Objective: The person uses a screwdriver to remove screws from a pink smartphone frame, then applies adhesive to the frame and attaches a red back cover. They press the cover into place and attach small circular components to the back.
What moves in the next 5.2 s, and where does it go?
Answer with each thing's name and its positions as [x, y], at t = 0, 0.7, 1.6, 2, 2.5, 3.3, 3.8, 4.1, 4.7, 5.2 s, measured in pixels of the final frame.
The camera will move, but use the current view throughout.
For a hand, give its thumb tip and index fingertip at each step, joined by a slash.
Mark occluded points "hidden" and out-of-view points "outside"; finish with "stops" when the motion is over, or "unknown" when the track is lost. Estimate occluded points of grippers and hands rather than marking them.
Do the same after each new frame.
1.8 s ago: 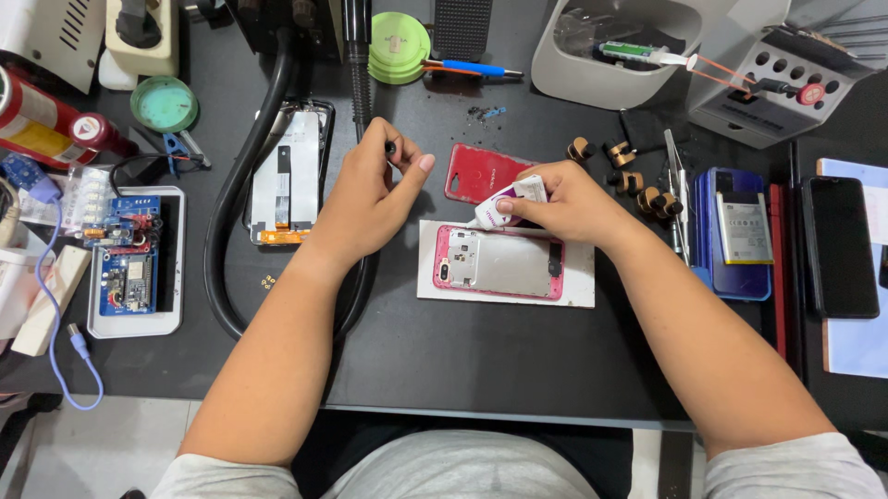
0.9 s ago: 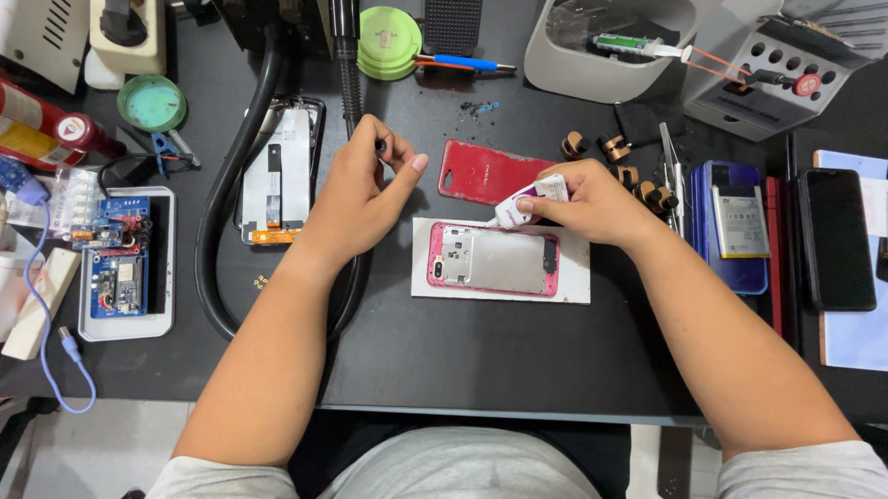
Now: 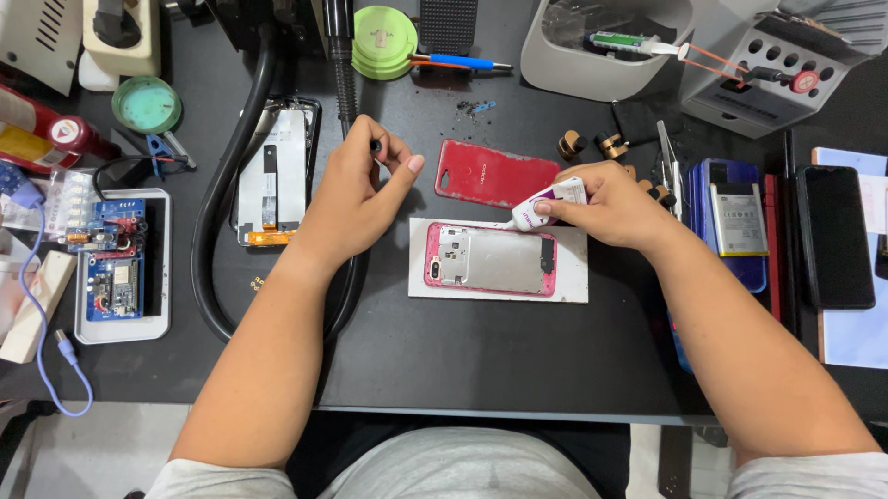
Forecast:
white and purple glue tube: [548, 204] [569, 207] [594, 211] [605, 214] [609, 220] [609, 237] [606, 245] [606, 251] [604, 259] [701, 198]
right hand: [533, 208]/[534, 210] [555, 211]/[566, 218] [581, 214]/[592, 221] [592, 218]/[603, 226] [596, 224]/[606, 228] [600, 241]/[614, 248] [598, 249]/[605, 253] [596, 256]/[601, 258] [595, 266]/[596, 266] [693, 204]/[674, 198]

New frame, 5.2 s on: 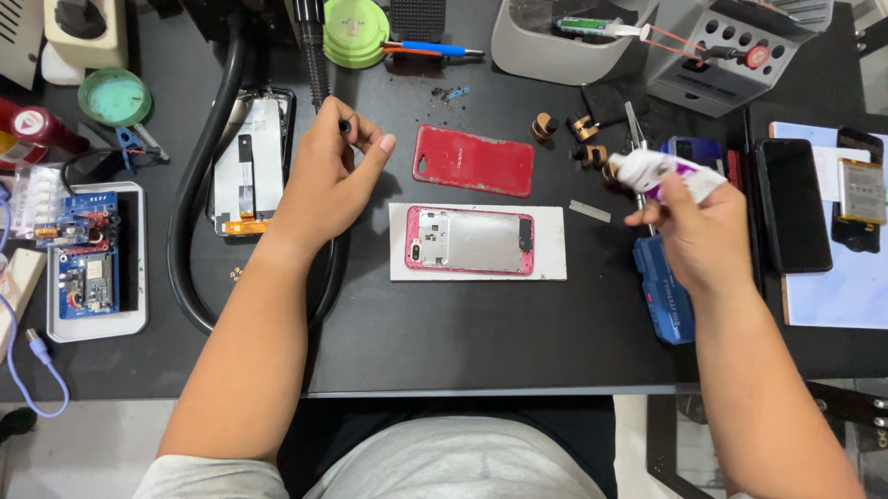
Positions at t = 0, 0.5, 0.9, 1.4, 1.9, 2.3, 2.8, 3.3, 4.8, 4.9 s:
white and purple glue tube: [666, 175] [541, 216] [461, 214] [453, 212] [449, 220] [448, 226] [449, 234] [448, 241] [451, 261] [452, 261]
small black glue cap: [344, 125] [333, 121] [321, 114] [324, 116] stops
left hand: [392, 137]/[352, 139] [378, 121]/[343, 132] [365, 109]/[331, 127] [367, 115]/[333, 131] [366, 118]/[332, 134] stops
right hand: [659, 181]/[641, 176] [530, 219]/[532, 214] [458, 217]/[457, 209] [451, 215]/[449, 205] [448, 222]/[446, 215] [447, 229]/[448, 223] [448, 237]/[447, 228] [448, 244]/[445, 234] [449, 267]/[445, 257] [449, 268]/[446, 257]

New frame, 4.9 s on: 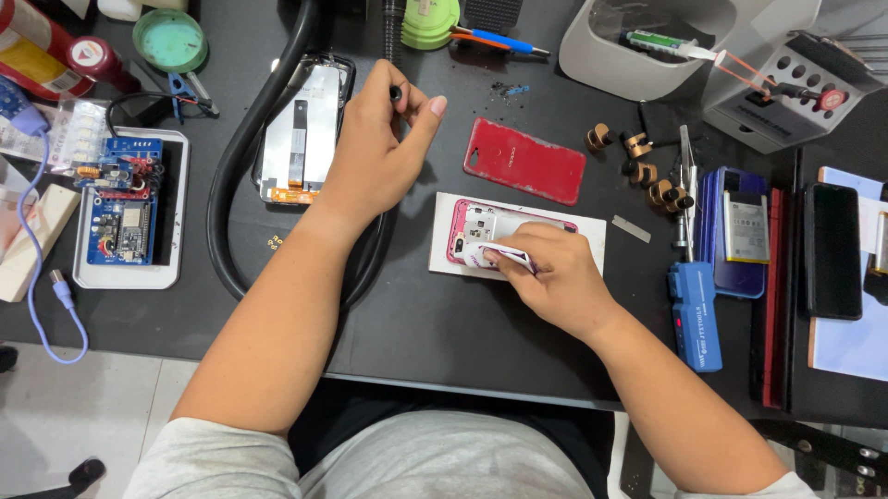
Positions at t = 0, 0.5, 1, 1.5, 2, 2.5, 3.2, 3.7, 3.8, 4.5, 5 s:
white and purple glue tube: [497, 255] [514, 256] [462, 193] [484, 234] [477, 205] [473, 198] [476, 201] [479, 207] [474, 207] [461, 131] [449, 117]
small black glue cap: [395, 93] [395, 94] [452, 130] [507, 166] [560, 200] [516, 213] [516, 217] [500, 213] [497, 197] [476, 89] [451, 84]
red phone back cover: [524, 161] [524, 161] [524, 161] [524, 161] [524, 161] [524, 161] [524, 161] [524, 161] [524, 161] [524, 158] [510, 138]
left hand: [441, 101]/[401, 108] [443, 100]/[403, 109] [469, 150]/[483, 159] [483, 263]/[524, 237] [512, 218]/[488, 206] [501, 194]/[466, 189] [498, 200]/[463, 192] [485, 198]/[470, 186] [477, 206]/[470, 186] [471, 155]/[453, 95] [454, 143]/[448, 104]
right hand: [493, 261]/[492, 250] [513, 251]/[515, 241] [481, 228]/[485, 183] [511, 226]/[503, 209] [552, 201]/[559, 187] [509, 226]/[517, 209] [512, 227]/[523, 218] [501, 224]/[510, 210] [492, 219]/[501, 213] [526, 194]/[535, 122] [523, 176]/[529, 126]

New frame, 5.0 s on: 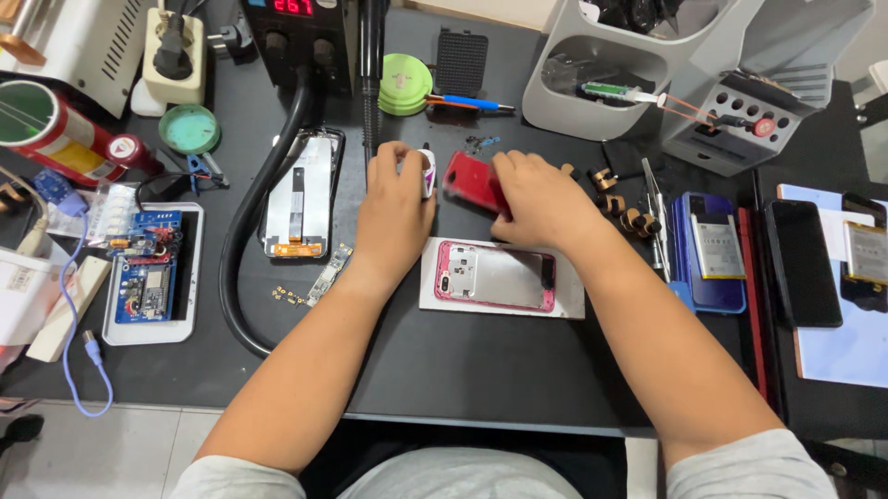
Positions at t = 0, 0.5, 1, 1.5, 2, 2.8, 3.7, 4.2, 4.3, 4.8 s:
small black glue cap: [426, 146] [450, 156] [436, 153] stops
red phone back cover: [486, 186] [538, 189] [492, 197] [505, 200] [492, 267] [491, 273] [492, 275] [493, 276] [493, 275] [505, 277]
left hand: [435, 195]/[426, 162] [456, 189]/[424, 160] [450, 189]/[470, 172] [453, 192]/[471, 182] [393, 150]/[427, 150] [468, 284]/[472, 250] [455, 307]/[465, 261] [455, 307]/[464, 265] [456, 307]/[465, 264] [468, 312]/[491, 248]
right hand: [502, 218]/[502, 173] [542, 217]/[551, 194] [489, 248]/[506, 167] [511, 239]/[558, 160] [509, 304]/[492, 258] [501, 306]/[487, 269] [498, 308]/[490, 269] [503, 313]/[492, 272] [505, 310]/[492, 272] [516, 301]/[540, 252]

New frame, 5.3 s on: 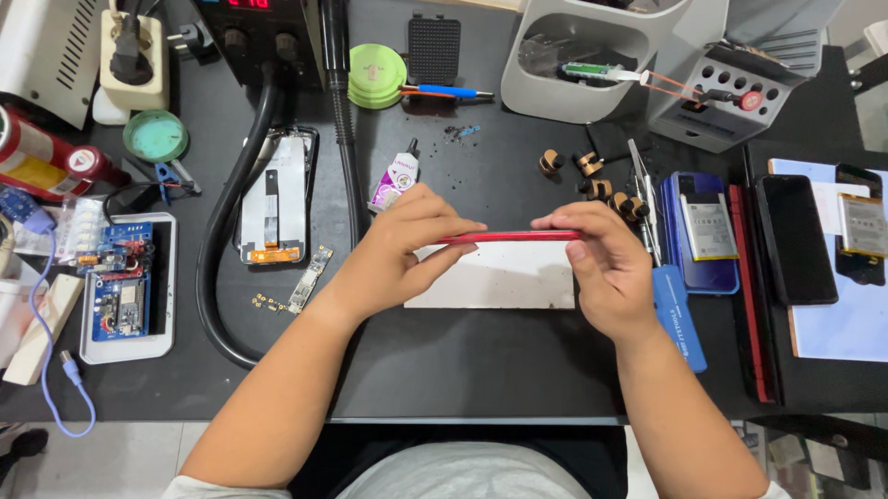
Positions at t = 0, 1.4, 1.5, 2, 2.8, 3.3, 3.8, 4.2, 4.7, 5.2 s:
red phone back cover: [511, 236] [472, 194] [454, 202] [459, 210] [466, 230] [452, 197] [442, 193] stops
pink smartphone frame: [511, 238] [467, 250] [453, 257] [432, 247] [433, 251] [450, 262] [442, 257] stops
small gold and black clamp: [597, 190] [597, 190] [597, 190] [601, 188] [532, 197] [505, 219] [486, 221] stops
left hand: [468, 252]/[481, 231] [471, 239]/[467, 186] [471, 228]/[480, 205] [434, 195]/[443, 191] [444, 201]/[455, 196] [469, 222]/[477, 212] [460, 215]/[464, 205] [462, 215]/[467, 210] stops
right hand: [564, 247]/[555, 225] [484, 237]/[482, 216] [467, 246]/[464, 225] [593, 198]/[611, 177] [546, 204]/[534, 176] [499, 221]/[504, 206] [487, 231]/[493, 200] [493, 236]/[490, 211] stops

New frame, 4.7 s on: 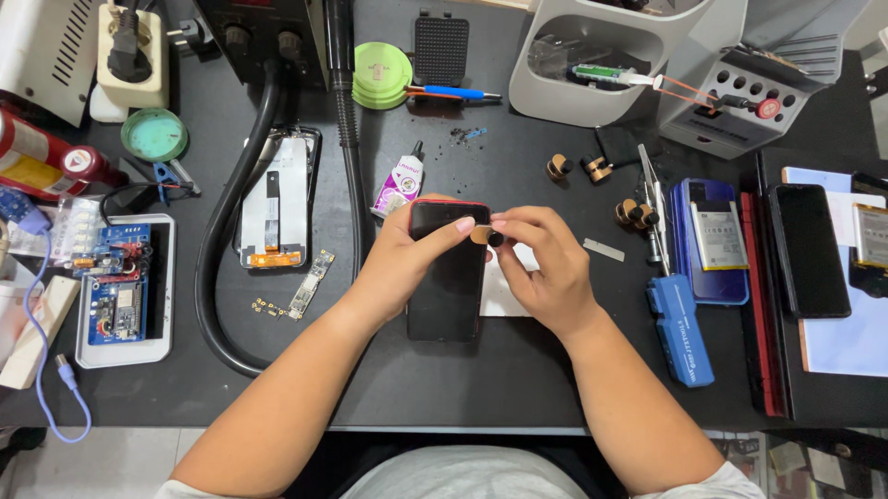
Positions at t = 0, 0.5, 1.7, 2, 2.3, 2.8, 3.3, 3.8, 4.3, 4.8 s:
red phone back cover: [450, 201] [446, 199] [453, 205] [458, 209] [457, 209] [457, 210] [460, 214] [460, 236] [450, 269] [445, 265]
small gold and black clamp: [486, 236] [486, 229] [491, 239] [495, 245] [494, 245] [494, 245] [498, 250] [499, 265] [513, 283] [513, 282]
left hand: [465, 224]/[473, 217] [465, 223]/[473, 216] [471, 230]/[475, 224] [474, 235]/[478, 227] [474, 235]/[475, 229] [474, 235]/[476, 229] [479, 240]/[483, 230] [482, 264]/[493, 242] [491, 321]/[513, 307] [493, 316]/[518, 303]
right hand: [500, 240]/[502, 220] [498, 244]/[498, 218] [494, 251]/[497, 225] [491, 257]/[503, 230] [492, 255]/[502, 233] [494, 255]/[500, 230] [492, 257]/[511, 244] [501, 272]/[513, 260] [500, 305]/[529, 280] [503, 298]/[509, 282]

